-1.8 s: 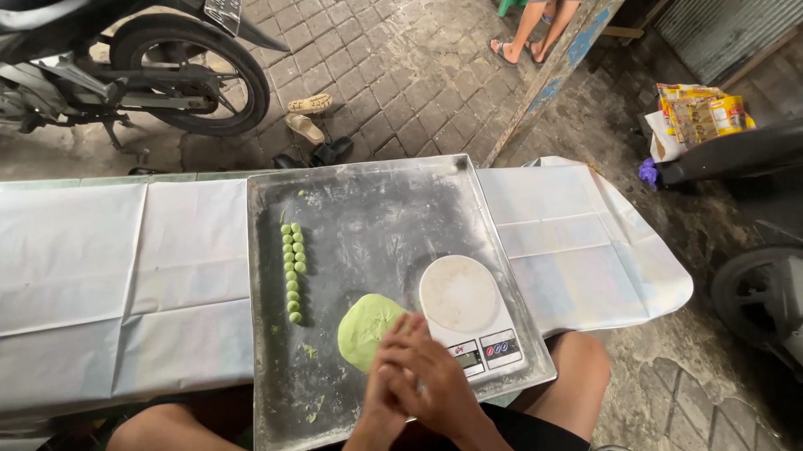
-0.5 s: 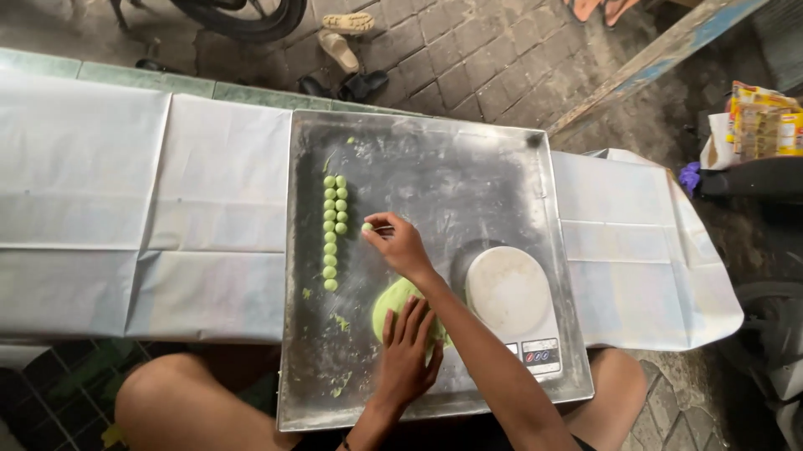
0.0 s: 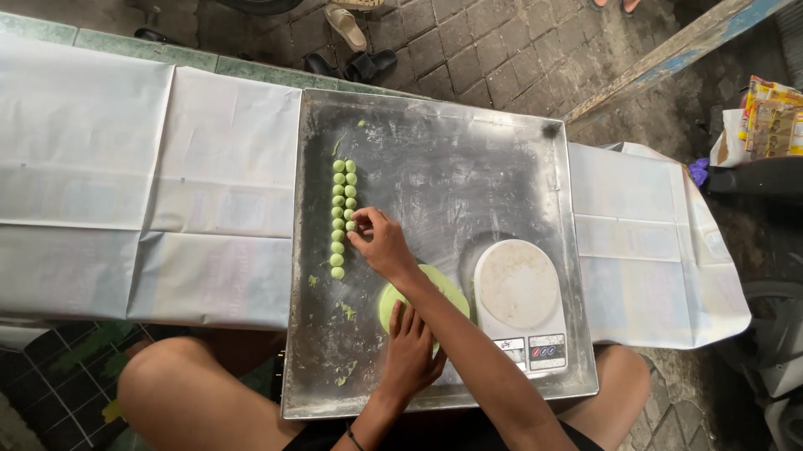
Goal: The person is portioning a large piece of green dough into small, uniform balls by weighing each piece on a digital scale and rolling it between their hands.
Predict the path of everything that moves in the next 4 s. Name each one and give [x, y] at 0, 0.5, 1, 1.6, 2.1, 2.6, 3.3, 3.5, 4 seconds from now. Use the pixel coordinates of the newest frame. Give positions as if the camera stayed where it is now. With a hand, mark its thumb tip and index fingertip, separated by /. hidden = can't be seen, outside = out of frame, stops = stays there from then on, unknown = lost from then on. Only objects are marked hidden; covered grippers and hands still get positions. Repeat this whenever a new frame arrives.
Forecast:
left hand: [444, 340]/[439, 305] [445, 341]/[440, 303] [444, 336]/[446, 303] [443, 333]/[447, 306] [379, 307]/[356, 272] [370, 292]/[346, 257] [366, 253]/[346, 218] [364, 248]/[344, 215] [357, 215]/[337, 185]
right hand: [349, 233]/[352, 219] [357, 234]/[357, 221] [457, 319]/[459, 297] [460, 315]/[459, 303] [451, 341]/[458, 309] [451, 342]/[459, 309] [450, 341]/[459, 309] [450, 342]/[460, 309] [453, 329]/[457, 316]

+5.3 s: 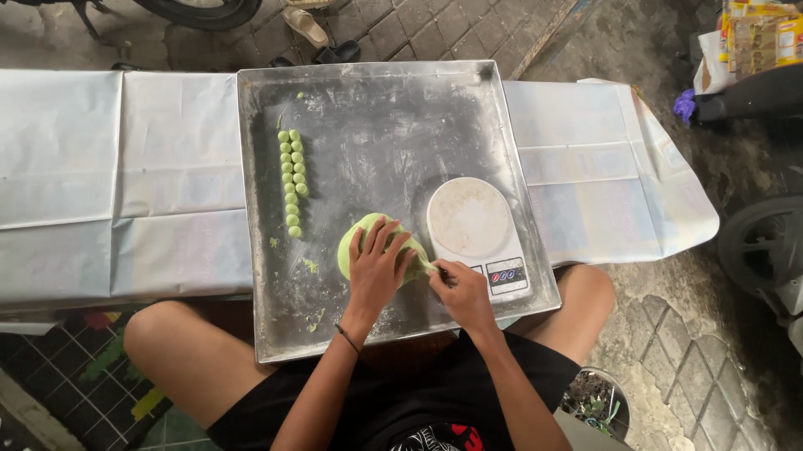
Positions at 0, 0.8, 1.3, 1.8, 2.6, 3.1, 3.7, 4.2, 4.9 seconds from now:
small green dough ball: [429, 267] [487, 215] [476, 218] stops
right hand: [431, 274]/[432, 266] [489, 209]/[484, 211] [420, 264]/[420, 257] [456, 256]/[456, 254] [471, 217]/[473, 217] [425, 264]/[422, 256] [475, 237]/[472, 234] [471, 227]/[482, 202] [450, 227]/[450, 220]

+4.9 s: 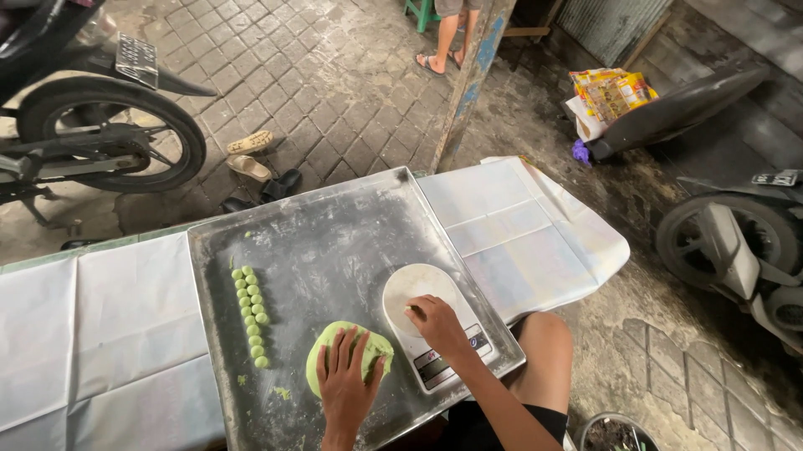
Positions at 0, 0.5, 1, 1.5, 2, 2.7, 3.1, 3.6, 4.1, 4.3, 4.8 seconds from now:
small green dough ball: [409, 309] [402, 340] [391, 383] outside [376, 447] [373, 444] hidden hidden hidden [353, 428] [343, 432]
left hand: [384, 358]/[368, 335] [342, 359]/[367, 331] [346, 376]/[386, 348] [330, 384]/[363, 355] [335, 388]/[359, 360] [339, 389]/[362, 367] [353, 391]/[377, 370] [353, 388]/[367, 373] [361, 387]/[372, 373] [340, 393]/[346, 373] [329, 397]/[335, 378]
right hand: [407, 314]/[406, 307] [367, 382]/[362, 380] [376, 420]/[383, 422] [375, 448]/[372, 450] [371, 442]/[369, 434] [370, 444]/[366, 432] [376, 435]/[375, 426] [371, 441]/[380, 440] [366, 423]/[373, 425] [367, 428]/[363, 417] [381, 354]/[378, 346]

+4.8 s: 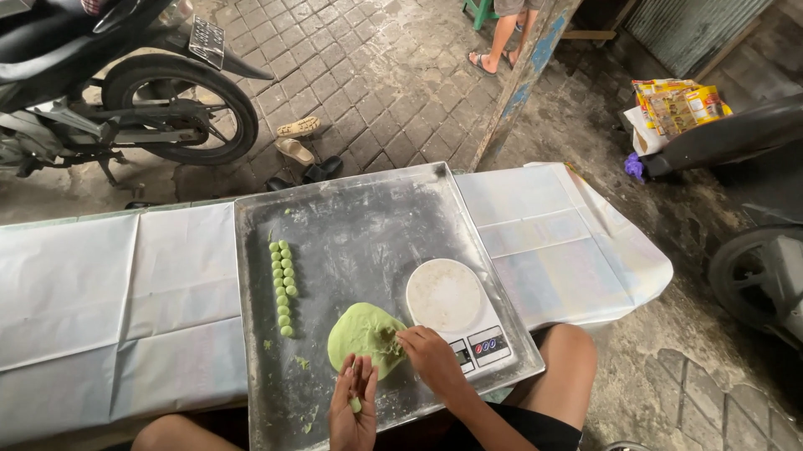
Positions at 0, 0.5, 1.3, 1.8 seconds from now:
small green dough ball: [355, 405] [362, 403] [366, 414] [368, 422]
left hand: [346, 375]/[353, 358] [353, 370]/[363, 352] [363, 370]/[379, 357] [343, 377]/[367, 355]
right hand: [400, 342]/[397, 334] [406, 364]/[401, 367] [377, 411]/[382, 409] [373, 430]/[368, 418]

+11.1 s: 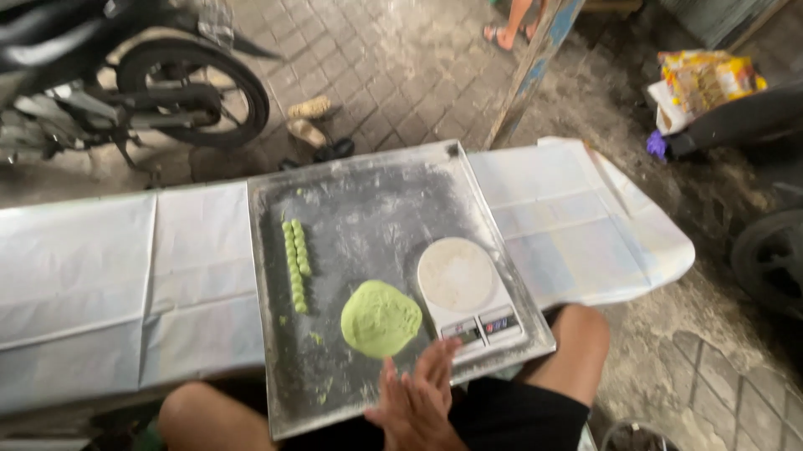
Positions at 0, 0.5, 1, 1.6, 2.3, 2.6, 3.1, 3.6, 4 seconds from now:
small green dough ball: hidden hidden hidden hidden hidden hidden [362, 361] [319, 286] [310, 285]
left hand: [433, 359]/[457, 346] [420, 399]/[433, 351] [387, 365]/[448, 340] [396, 366]/[440, 341] [424, 378]/[458, 348] [386, 346]/[438, 324] [328, 323]/[351, 299] [302, 312]/[291, 297] [308, 303]/[301, 282]

